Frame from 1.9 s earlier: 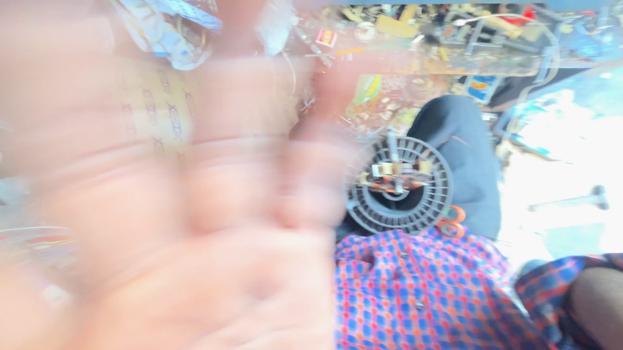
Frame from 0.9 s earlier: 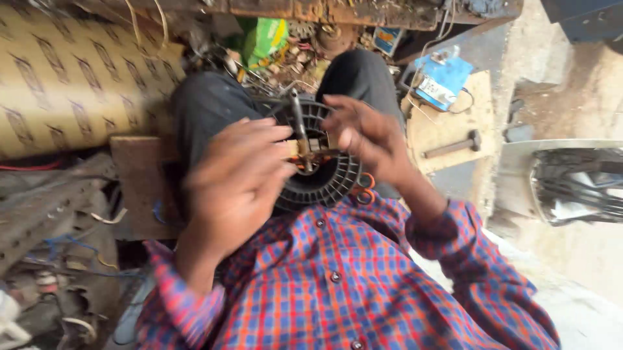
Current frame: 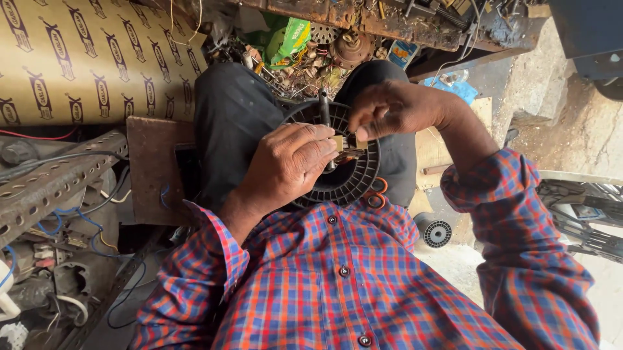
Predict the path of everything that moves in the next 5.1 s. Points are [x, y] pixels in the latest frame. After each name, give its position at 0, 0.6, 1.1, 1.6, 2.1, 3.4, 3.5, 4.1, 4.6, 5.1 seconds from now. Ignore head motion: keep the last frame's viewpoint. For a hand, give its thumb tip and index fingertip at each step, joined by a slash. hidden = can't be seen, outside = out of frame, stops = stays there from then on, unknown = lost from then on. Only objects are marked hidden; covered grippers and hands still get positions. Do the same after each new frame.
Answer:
thin copper wire: [354, 134] [369, 116] [344, 111] [353, 102] [359, 96] [340, 113] [338, 115] [388, 92] [372, 94] [372, 94]
left hand: [336, 156]/[336, 144] [316, 121]/[314, 115] [344, 115]/[335, 110] [354, 136]/[352, 126] [349, 130]/[331, 125] [338, 179]/[335, 176] [332, 171]/[324, 164] [352, 162]/[344, 100] [353, 160]/[355, 142] [338, 155]/[338, 141]
right hand: [357, 133]/[349, 127] [397, 102]/[398, 112] [353, 100]/[364, 97] [362, 209]/[353, 195] [389, 70]/[390, 66] [357, 144]/[344, 137] [353, 110]/[351, 105] [443, 43]/[449, 42] [373, 151]/[378, 136] [353, 162]/[359, 147]

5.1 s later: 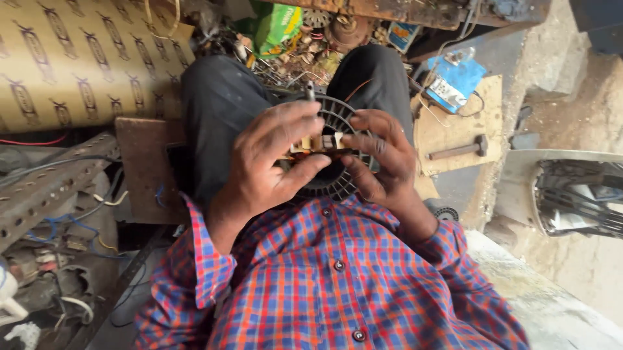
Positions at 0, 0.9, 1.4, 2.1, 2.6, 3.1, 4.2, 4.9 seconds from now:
fan motor stator with metal shaft: [314, 144] [316, 145] [321, 142] [320, 143] [321, 149] [326, 151] [320, 150] [300, 148]
thin copper wire: [358, 88] [328, 117] [336, 110] hidden hidden [356, 93] [359, 101] [348, 114]
left hand: [327, 151]/[325, 137] [317, 134]/[311, 105] [324, 164]/[314, 159] [318, 171]/[318, 166] [342, 136]/[340, 124] [336, 123]/[320, 123] [321, 170]/[307, 133] [301, 157]/[291, 118]
right hand: [347, 156]/[352, 140] [349, 106]/[340, 105] [355, 88]/[351, 82] [350, 121]/[335, 113] [383, 200]/[361, 188] [371, 69]/[379, 62] [376, 66]/[380, 62] [456, 45]/[463, 36]

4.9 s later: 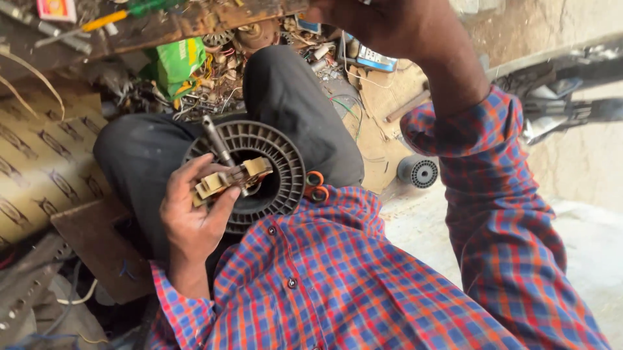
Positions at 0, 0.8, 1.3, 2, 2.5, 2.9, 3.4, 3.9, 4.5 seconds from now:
fan motor stator with metal shaft: [232, 178] [240, 169] [242, 171] [235, 174] [248, 166] [259, 161] [236, 173] [249, 170] [249, 173]
thin copper wire: [276, 121] [267, 142] [284, 196] [266, 160] [253, 136] [255, 128] [257, 120] hidden hidden
left hand: [238, 185]/[208, 154] [253, 181]/[236, 168] [234, 125]/[229, 125] [270, 187]/[265, 172] [254, 186]/[245, 193] [260, 118]/[249, 113] [243, 186]/[230, 188] [271, 198]/[264, 182] [265, 190]/[255, 188]
right hand: [331, 21]/[334, 10] [278, 135]/[268, 137] [323, 219]/[302, 215] [290, 190]/[271, 191] [270, 117]/[264, 114] [317, 111]/[312, 107] [249, 82]/[248, 80] [277, 178]/[256, 179] [272, 141]/[264, 141]

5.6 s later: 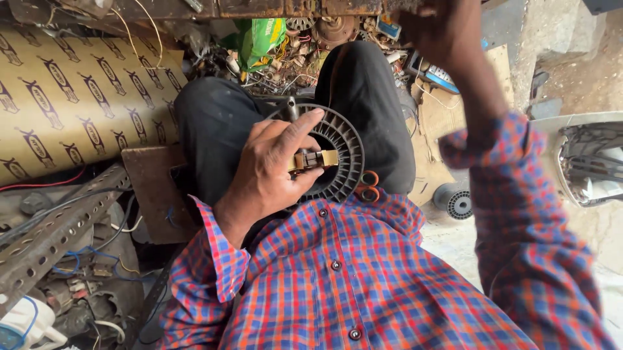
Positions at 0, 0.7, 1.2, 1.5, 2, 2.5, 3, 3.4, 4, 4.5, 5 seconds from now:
fan motor stator with metal shaft: [302, 160] [308, 159] [307, 154] [309, 155] [304, 158] [307, 159] [313, 154] [311, 154] [320, 153] [304, 158] [317, 155]
thin copper wire: hidden [364, 83] [364, 83] [364, 83] [364, 83] [364, 83] [364, 83] [350, 96] [328, 115] [309, 132] hidden
left hand: [319, 171]/[315, 111] [329, 173]/[330, 121] [334, 167]/[324, 153] [312, 164]/[303, 154] [317, 168]/[304, 146] [313, 159]/[306, 154] [316, 163]/[309, 159] [315, 163]/[312, 154] [328, 110]/[314, 106] [311, 183]/[307, 179] [320, 122]/[309, 116]

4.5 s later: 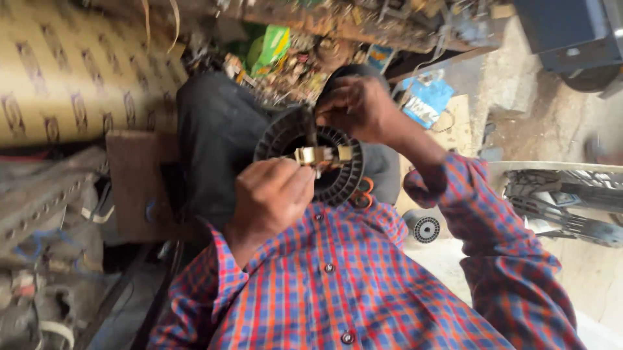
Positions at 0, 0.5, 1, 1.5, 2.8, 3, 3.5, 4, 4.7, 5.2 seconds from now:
thin copper wire: [316, 134] hidden hidden hidden [364, 96] [360, 127] [369, 104] [351, 108] [333, 113] [342, 108]
left hand: [315, 181]/[313, 176] [324, 128]/[313, 122] [310, 178]/[303, 184] [327, 144]/[325, 137] [354, 121]/[349, 118] [348, 152]/[340, 150] [347, 124]/[337, 124] [320, 122]/[325, 119] [326, 152]/[314, 152] [322, 184]/[324, 180]
right hand: [318, 128]/[319, 120] [354, 196]/[341, 193] [330, 129]/[333, 121] [358, 224]/[354, 213] [381, 94]/[388, 90] [378, 103]/[384, 100] [387, 77]/[391, 79] [352, 184]/[348, 182] [355, 86]/[357, 83] [363, 193]/[346, 177]

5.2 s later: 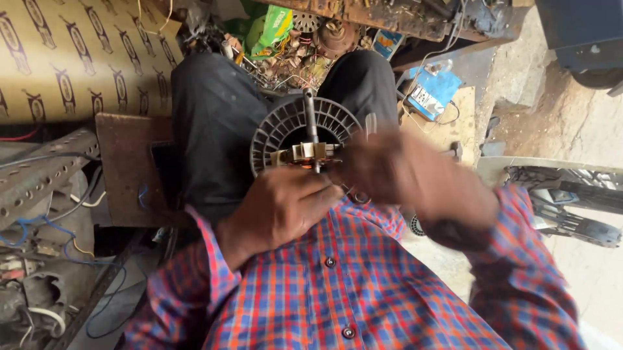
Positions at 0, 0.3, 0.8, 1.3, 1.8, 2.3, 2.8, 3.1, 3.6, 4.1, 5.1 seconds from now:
thin copper wire: [345, 98] [351, 96] hidden hidden hidden hidden [320, 121] [320, 121] [320, 122] [320, 123] hidden
left hand: [322, 179]/[324, 175] [331, 130]/[319, 125] [313, 183]/[315, 175] [326, 124]/[321, 117] [315, 178]/[311, 180] [329, 118]/[323, 109] [312, 175]/[308, 173] [348, 118]/[337, 106] [318, 177]/[314, 163] [312, 178]/[301, 152] [329, 169]/[332, 157]
right hand: [363, 189]/[346, 173] [369, 82]/[364, 74] [338, 122]/[332, 117] [363, 195]/[355, 186] [349, 145]/[339, 136] [393, 117]/[389, 115] [335, 104]/[330, 101] [372, 152]/[358, 146] [337, 167]/[324, 158] [338, 100]/[333, 95] unknown

